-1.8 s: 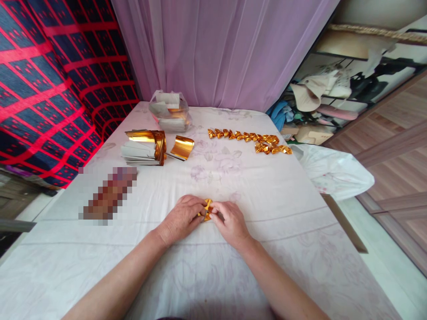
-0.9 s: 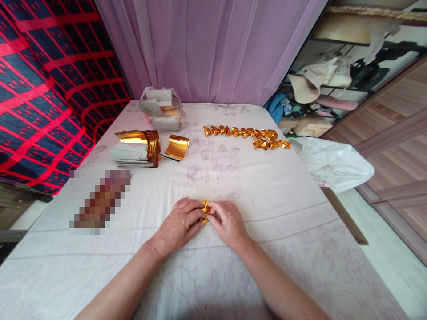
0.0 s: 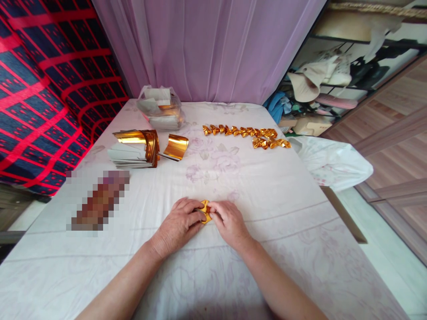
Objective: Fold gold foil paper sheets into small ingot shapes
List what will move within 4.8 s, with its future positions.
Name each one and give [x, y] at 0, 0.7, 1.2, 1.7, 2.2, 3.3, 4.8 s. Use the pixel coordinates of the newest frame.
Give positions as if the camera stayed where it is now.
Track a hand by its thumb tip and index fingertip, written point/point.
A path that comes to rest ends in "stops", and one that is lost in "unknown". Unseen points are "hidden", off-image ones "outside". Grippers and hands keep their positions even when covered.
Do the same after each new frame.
left hand: [204, 221]/[208, 221] [201, 221]/[205, 211] [203, 220]/[206, 209] [200, 219]/[206, 209] [192, 217]/[197, 217] [200, 217]/[198, 211] [198, 207]/[195, 211]
right hand: [213, 211]/[206, 208] [214, 215]/[205, 207] [211, 216]/[205, 207] [218, 214]/[206, 208] [218, 215]/[209, 217] [216, 220]/[204, 215] [215, 208]/[215, 213]

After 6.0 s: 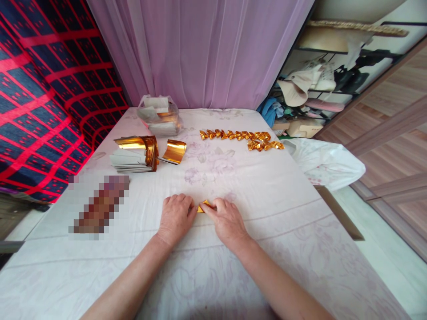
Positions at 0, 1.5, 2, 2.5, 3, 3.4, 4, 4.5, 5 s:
folded gold foil ingot: [203, 207] [206, 208] [207, 207] [204, 207] [203, 208] [202, 209] [203, 209] [204, 206] [203, 198]
left hand: [195, 206]/[191, 210] [196, 207]/[203, 206] [195, 208]/[203, 205] [187, 208]/[201, 205] [195, 211]/[200, 205] [197, 210]/[201, 205] [195, 210]/[200, 206] [195, 208]/[199, 203] [197, 202]/[198, 196]
right hand: [210, 211]/[200, 205] [229, 222]/[215, 214] [207, 226]/[203, 211] [220, 226]/[215, 215] [207, 217]/[205, 200] [203, 217]/[202, 201] [204, 217]/[202, 200] [254, 171]/[250, 168] [282, 149]/[287, 145]

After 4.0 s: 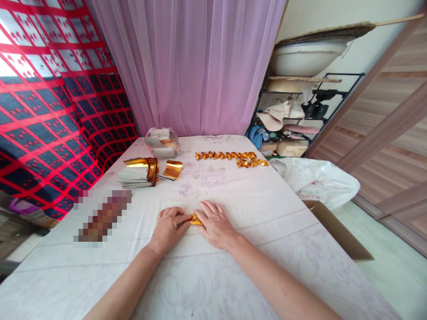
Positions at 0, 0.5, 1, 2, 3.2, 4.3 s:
folded gold foil ingot: [195, 220] [197, 218] [197, 209] [197, 208] [194, 206] [193, 207]
left hand: [189, 221]/[193, 217] [189, 219]/[192, 214] [190, 213]/[192, 208] [192, 212]/[193, 207] [191, 209]/[192, 207] [188, 211]/[191, 206]
right hand: [196, 226]/[195, 212] [242, 184]/[239, 182] [268, 165]/[273, 162] [266, 170]/[266, 168] [201, 208]/[200, 209] [203, 207]/[198, 207]

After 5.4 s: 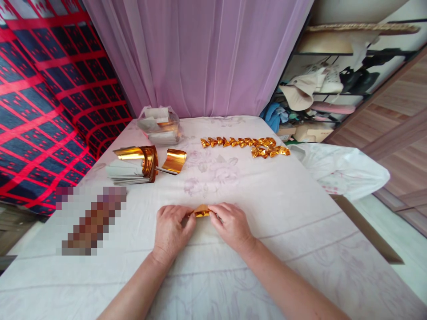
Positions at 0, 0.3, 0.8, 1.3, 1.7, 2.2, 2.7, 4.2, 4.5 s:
right hand: [213, 211]/[207, 211] [213, 211]/[208, 210] [212, 213]/[213, 220] [214, 212]/[214, 220] [213, 213]/[214, 221] [213, 213]/[214, 220] [214, 213]/[217, 222] stops

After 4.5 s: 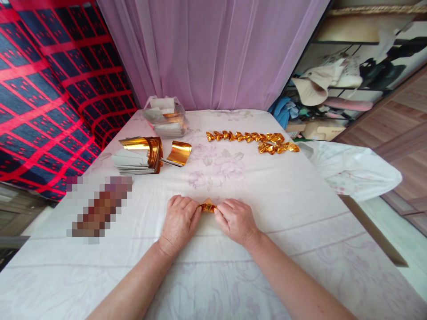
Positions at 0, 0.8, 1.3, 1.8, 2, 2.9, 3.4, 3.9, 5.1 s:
left hand: [198, 207]/[199, 212] [197, 206]/[199, 207] [197, 206]/[200, 208] [198, 207]/[200, 208] [197, 207]/[201, 208] [194, 206]/[204, 200] [196, 207]/[206, 200] [195, 208]/[206, 200] [200, 207]/[204, 208]
right hand: [218, 208]/[221, 219] [217, 207]/[219, 216] [217, 207]/[219, 216] [217, 207]/[219, 217] [217, 207]/[218, 216] [218, 206]/[212, 197] [219, 207]/[212, 194] [218, 207]/[210, 197] [217, 208]/[217, 217]

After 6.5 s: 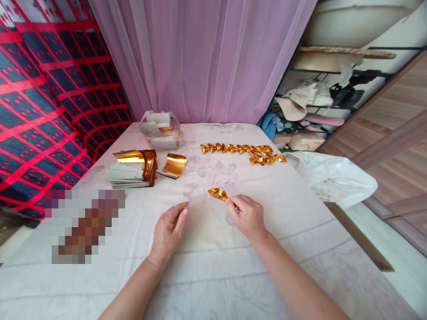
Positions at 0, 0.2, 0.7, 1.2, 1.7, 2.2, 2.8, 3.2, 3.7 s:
folded gold foil ingot: [218, 194] [233, 171] [244, 160] stops
flat gold foil sheet: [174, 164] [174, 164] [174, 164] [174, 164] [174, 164] [174, 164] [172, 165] [173, 165] [179, 172]
left hand: [186, 211]/[188, 204] [178, 206]/[181, 202] [179, 206]/[181, 205] [180, 208]/[181, 205] [180, 208]/[180, 204] [172, 202]/[177, 206] [165, 201]/[174, 207] stops
right hand: [232, 199]/[232, 210] [242, 178]/[242, 184] [245, 164]/[245, 167] [247, 163]/[247, 166] [240, 166]/[243, 171] [227, 171]/[228, 176] [176, 181]/[175, 178] [179, 179]/[180, 182] [194, 185]/[190, 186]

